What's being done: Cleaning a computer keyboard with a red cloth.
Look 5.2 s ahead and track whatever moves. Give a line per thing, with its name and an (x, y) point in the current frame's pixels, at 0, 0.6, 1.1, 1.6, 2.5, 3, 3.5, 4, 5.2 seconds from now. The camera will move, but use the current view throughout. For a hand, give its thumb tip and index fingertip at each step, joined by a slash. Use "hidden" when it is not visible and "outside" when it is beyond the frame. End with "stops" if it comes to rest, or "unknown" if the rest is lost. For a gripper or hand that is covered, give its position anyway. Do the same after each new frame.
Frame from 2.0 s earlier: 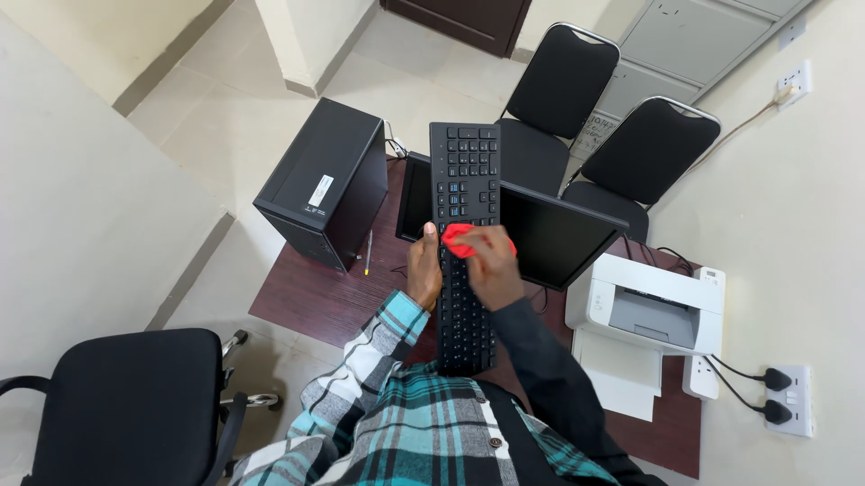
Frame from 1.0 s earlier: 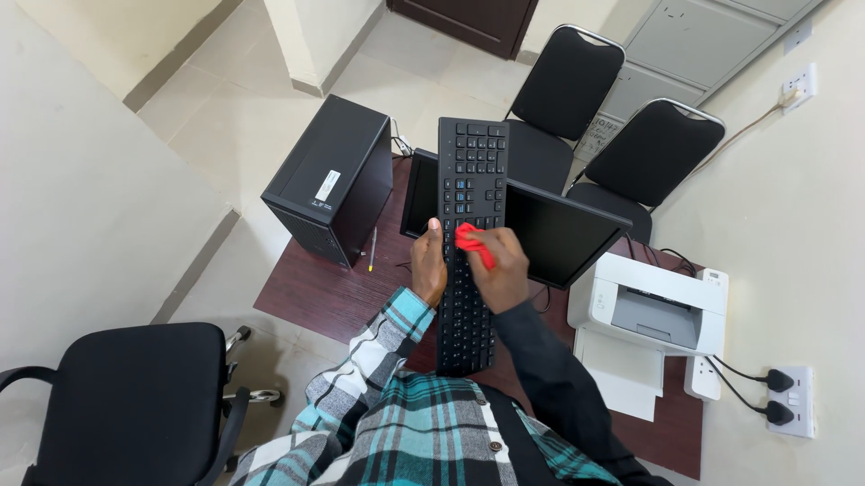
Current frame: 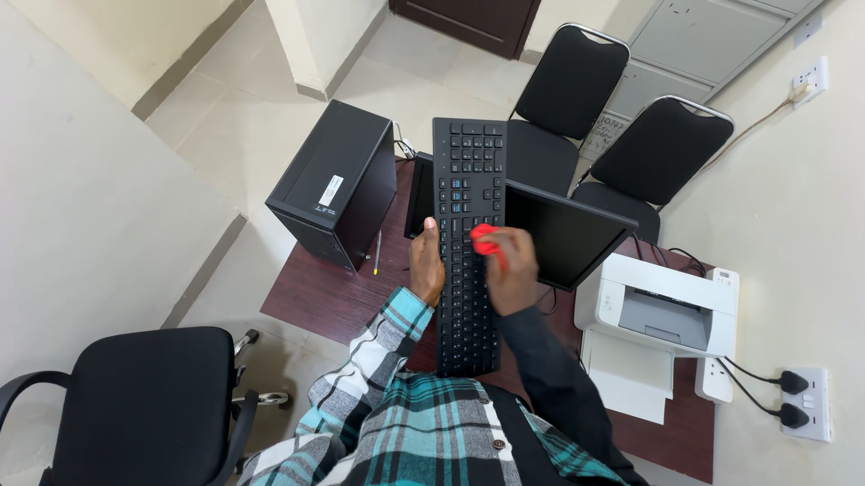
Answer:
black computer keyboard: (469, 239) (465, 239) (465, 236) (463, 238) (476, 241) (465, 237) (457, 224) stops
red cloth: (487, 242) (504, 248) (489, 248) (490, 235) (457, 252) (457, 255) (483, 268) (459, 249) (460, 266)
left hand: (427, 222)/(440, 254) (423, 221)/(442, 252) (426, 215)/(452, 239) (421, 219)/(449, 234) (427, 230)/(458, 237) (425, 233)/(460, 233) (415, 216)/(455, 213) (419, 218)/(454, 219) (416, 216)/(449, 214)
right hand: (493, 251)/(486, 238) (507, 244)/(507, 232) (494, 254)/(491, 231) (507, 247)/(494, 228) (485, 264)/(461, 244) (470, 267)/(454, 246) (490, 272)/(485, 246) (474, 262)/(451, 243) (467, 276)/(457, 252)

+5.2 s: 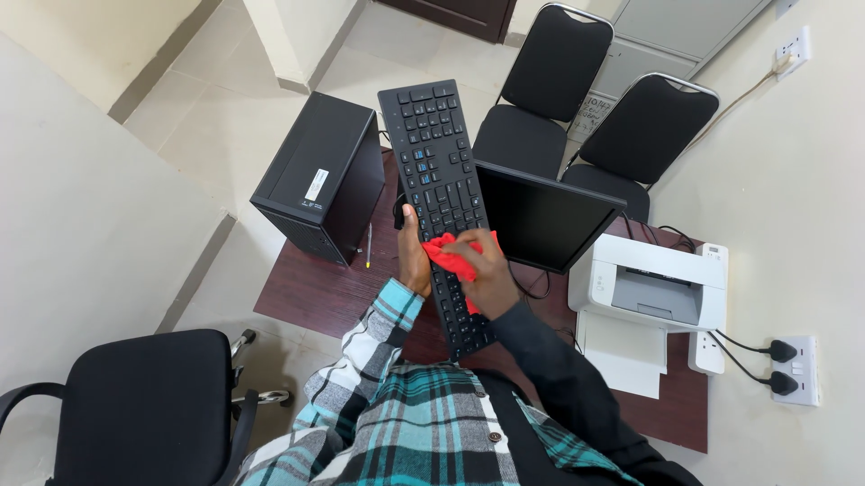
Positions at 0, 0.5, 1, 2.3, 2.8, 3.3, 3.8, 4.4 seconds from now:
red cloth: (451, 258) (449, 258) (446, 253) (488, 236) (490, 237) (453, 277) (456, 276) (447, 281)
right hand: (460, 267)/(448, 243) (461, 266)/(444, 246) (466, 265)/(442, 243) (490, 237)/(490, 205) (496, 241)/(488, 205) (464, 286)/(445, 260) (462, 278)/(449, 259) (436, 284)/(437, 264)

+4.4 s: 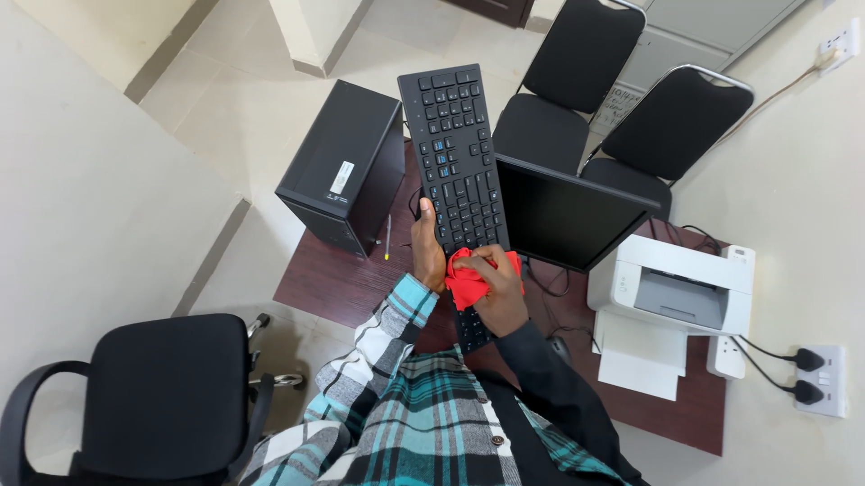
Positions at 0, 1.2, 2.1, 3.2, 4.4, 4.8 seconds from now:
red cloth: (469, 279) (493, 288) (502, 285) (522, 247) (490, 268) (483, 273)
right hand: (457, 283)/(459, 262) (490, 287)/(485, 273) (496, 287)/(494, 271) (508, 252)/(516, 228) (480, 272)/(477, 250) (472, 269)/(475, 247)

